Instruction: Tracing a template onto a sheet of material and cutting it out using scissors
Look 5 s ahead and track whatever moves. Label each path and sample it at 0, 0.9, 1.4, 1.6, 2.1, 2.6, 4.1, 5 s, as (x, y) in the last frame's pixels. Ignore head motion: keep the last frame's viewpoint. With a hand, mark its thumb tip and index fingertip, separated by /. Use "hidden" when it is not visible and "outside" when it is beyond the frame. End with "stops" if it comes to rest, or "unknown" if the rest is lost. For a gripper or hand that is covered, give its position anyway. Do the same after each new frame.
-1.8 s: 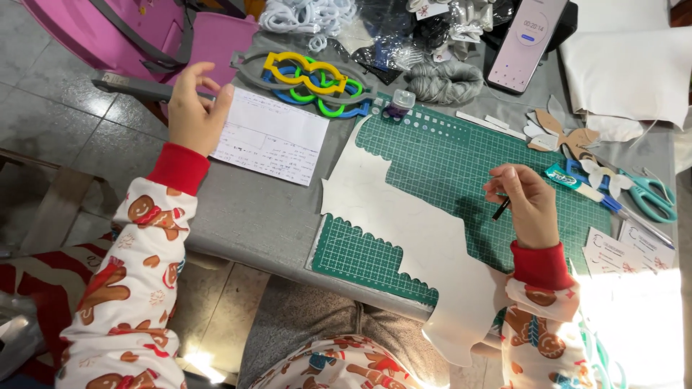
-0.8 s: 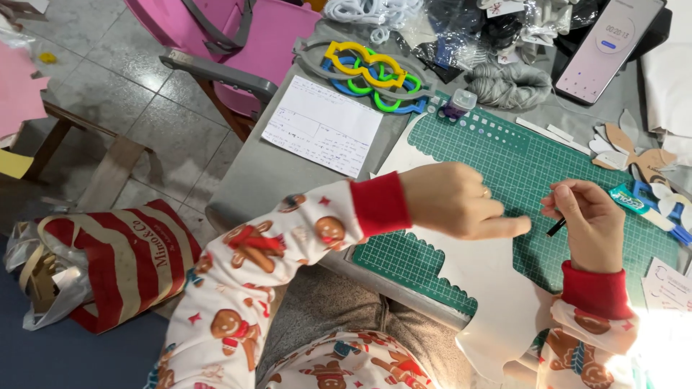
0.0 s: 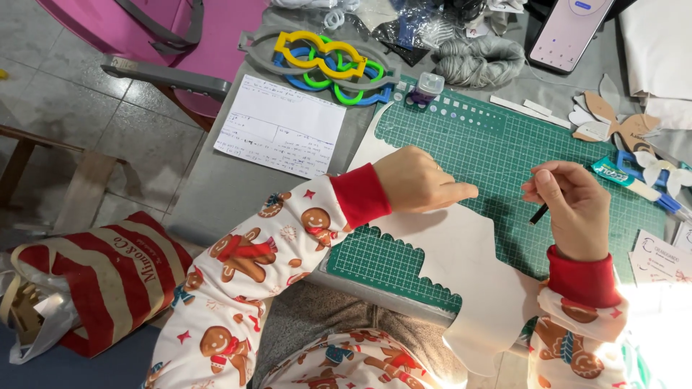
black pen: (540, 213) (529, 198) (670, 193) outside (660, 147) outside outside outside
white sheet with scalloped edges: (443, 238) (473, 241) (473, 250) (481, 244) (480, 241) (484, 243) (477, 242) (475, 240)
brown cardboard bow template: (616, 123) (616, 123) (616, 123) (616, 123) (613, 122) (646, 88) (520, 124) (520, 124)
left hand: (451, 181)/(466, 194) (465, 208)/(478, 202) (446, 262)/(465, 225) (450, 249)/(468, 215) (449, 241)/(469, 214) (452, 238)/(470, 214) (455, 234)/(465, 212) (455, 232)/(464, 210)
right hand: (542, 174)/(536, 172) (496, 208)/(504, 168) (660, 173)/(651, 174) (691, 137)/(691, 139) (631, 143)/(652, 131) (649, 119)/(666, 107) (664, 193)/(680, 175) (665, 194)/(677, 169)

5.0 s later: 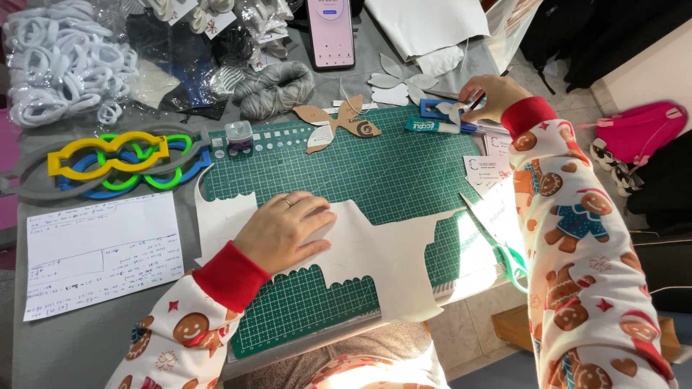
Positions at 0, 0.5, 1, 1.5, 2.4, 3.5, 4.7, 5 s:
black pen: (478, 102) (473, 78) (359, 107) (359, 103) (152, 101) hidden hidden hidden
white sheet with scalloped edges: (346, 242) (345, 242) (354, 235) (368, 231) (350, 246) (329, 230) stops
small white bow template: (454, 109) (453, 91) (343, 117) (343, 112) (337, 123) stops
yellow plastic bow template: (108, 155) (108, 155) (108, 155) (108, 155) (98, 160) (142, 114) (137, 166) (123, 151)
green plastic bow template: (138, 168) (138, 168) (138, 168) (138, 168) (138, 168) (138, 168) (133, 156) (123, 145)
gray plastic bow template: (105, 166) (105, 166) (105, 166) (105, 166) (105, 166) (128, 166) (145, 233) (154, 230)
left hand: (331, 243)/(329, 219) (329, 246)/(330, 221) (332, 247)/(329, 225) (335, 238)/(332, 220) (347, 233)/(344, 200) (116, 198)/(115, 203) (86, 204)/(98, 188) (111, 201)/(111, 186)
right hand: (463, 121)/(460, 99) (455, 94)/(453, 81) (353, 121)/(347, 108) (337, 114)/(338, 110) (130, 190)/(114, 137) (169, 135)/(157, 100) (164, 193)/(141, 146) (143, 182)/(133, 136)

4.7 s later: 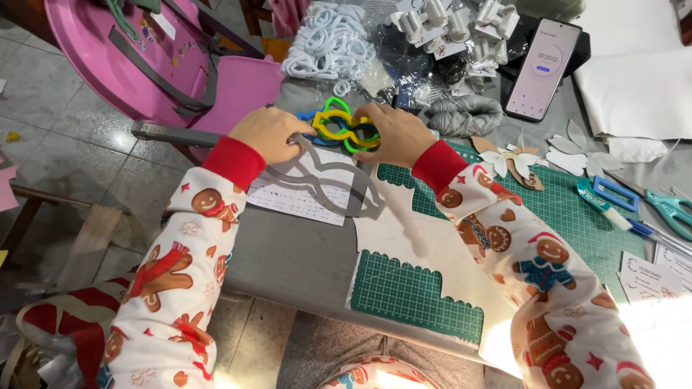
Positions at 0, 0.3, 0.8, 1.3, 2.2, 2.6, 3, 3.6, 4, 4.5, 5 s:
black pen: hidden hidden hidden hidden (683, 198) (597, 226) stops
white sheet with scalloped edges: (432, 240) (432, 240) (432, 240) (432, 240) (432, 240) (432, 240) (432, 240) (448, 242) (445, 240) (443, 263) (435, 275)
yellow plastic bow template: (346, 130) (345, 115) (352, 109) (354, 126) stops
green plastic bow template: (346, 121) (344, 110) (346, 104) (336, 124) stops
gray plastic bow template: (322, 179) (328, 180) (323, 186) (404, 225) (513, 159) (534, 162) stops
blue plastic bow template: (322, 132) (322, 132) (349, 140) (428, 155) (507, 165) stops
green-handled scissors: hidden hidden hidden hidden (639, 361) (639, 361) (639, 361) (625, 350) (630, 357) outside (523, 346)
left hand: (300, 141)/(310, 133) (313, 146)/(317, 136) (306, 150)/(304, 136) (403, 141)/(384, 166) (487, 136)/(490, 129) (491, 164)/(504, 148) (338, 278)/(341, 267) (386, 231)/(365, 208) (390, 224)/(370, 182) (428, 315)/(426, 278) (452, 351)/(432, 303)
right hand: (354, 156)/(356, 116) (349, 142)/(354, 107) (360, 135)/(360, 100) (461, 149)/(429, 152) (672, 204)/(676, 183) (588, 223)/(585, 219) (665, 379)/(663, 359) outside/(650, 365) outside/(656, 364) outside (488, 373)/(494, 366)

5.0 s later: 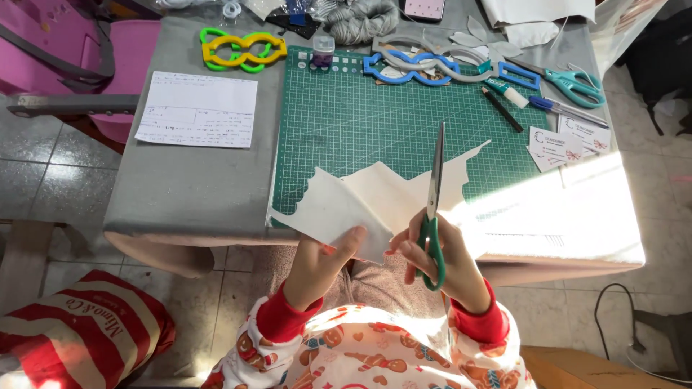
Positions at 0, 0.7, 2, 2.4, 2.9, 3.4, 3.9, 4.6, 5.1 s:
white sheet with scalloped edges: (373, 200) (380, 203) (378, 203) (378, 202) (379, 202) (380, 202) (380, 202) (381, 210) (386, 220)
green-handled scissors: (431, 216) (418, 307) (401, 287) (402, 289) (402, 289) (400, 288) (397, 286) (400, 296) (407, 296)
left hand: (366, 237)/(347, 203) (371, 236)/(357, 197) (385, 249)/(349, 239) (386, 253)/(332, 245) (386, 248)/(371, 241) (386, 251)/(363, 245) (388, 256)/(338, 263) (374, 238)/(357, 250) (372, 251)/(370, 219)
right hand: (399, 245)/(407, 241) (421, 348)/(411, 335) (394, 318)/(387, 306) (395, 321)/(391, 309) (395, 324)/(397, 313) (395, 319)/(390, 311) (392, 318)/(376, 311) (397, 332)/(394, 329) (415, 331)/(394, 326)

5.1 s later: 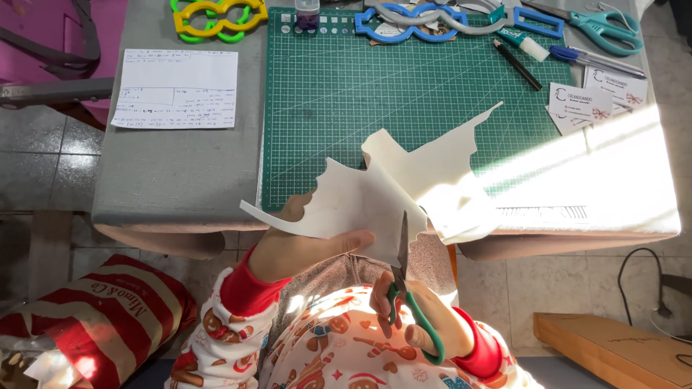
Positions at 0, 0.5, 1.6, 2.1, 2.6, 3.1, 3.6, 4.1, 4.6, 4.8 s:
white sheet with scalloped edges: (387, 197) (386, 199) (383, 200) (382, 200) (382, 201) (381, 200) (381, 204) (393, 220) (424, 230) (420, 214)
green-handled scissors: (402, 285) (400, 281) (403, 284) (403, 283) (406, 284) (411, 281) (417, 285) (433, 316) (456, 318) (472, 303)
left hand: (364, 236)/(363, 200) (368, 237)/(362, 206) (369, 241)/(374, 203) (365, 243)/(364, 197) (361, 249)/(371, 211) (360, 249)/(374, 202) (370, 256)/(371, 210) (261, 335)/(344, 286) (403, 283)/(423, 231) (403, 255)/(413, 197)
right hand: (407, 328)/(389, 316) (398, 323)/(385, 309) (402, 328)/(396, 313) (402, 326)/(403, 311) (414, 335)/(420, 311) (418, 331)/(430, 307) (431, 333)/(431, 316) (386, 338)/(394, 346) (471, 371)/(453, 351) (493, 352)/(453, 331)

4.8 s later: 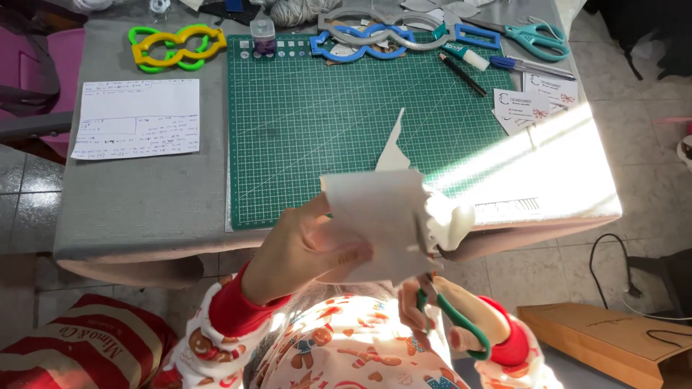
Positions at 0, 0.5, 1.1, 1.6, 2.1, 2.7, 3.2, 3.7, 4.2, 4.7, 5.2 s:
white sheet with scalloped edges: (381, 216) (370, 208) (369, 210) (367, 207) (367, 210) (367, 210) (367, 210) (369, 211) stops
green-handled scissors: (435, 294) (406, 275) (406, 273) (406, 273) (407, 274) (410, 279) (413, 285) (414, 285) (406, 285) stops
left hand: (368, 256)/(373, 201) (371, 241)/(359, 191) (372, 246)/(356, 201) (369, 245)/(354, 198) (368, 252)/(354, 202) (363, 261)/(362, 200) (360, 263)/(366, 207) (364, 267)/(368, 210) (373, 266)/(369, 207) (375, 266)/(370, 213) (377, 265)/(373, 213)
right hand: (453, 335)/(423, 324) (408, 315)/(388, 305) (404, 312)/(385, 298) (406, 310)/(398, 307) (407, 313)/(392, 304) (413, 321)/(411, 312) (420, 330)/(420, 319) (411, 330)/(415, 317) (397, 327)/(402, 322) (385, 321)/(390, 325) (385, 321)/(389, 325)

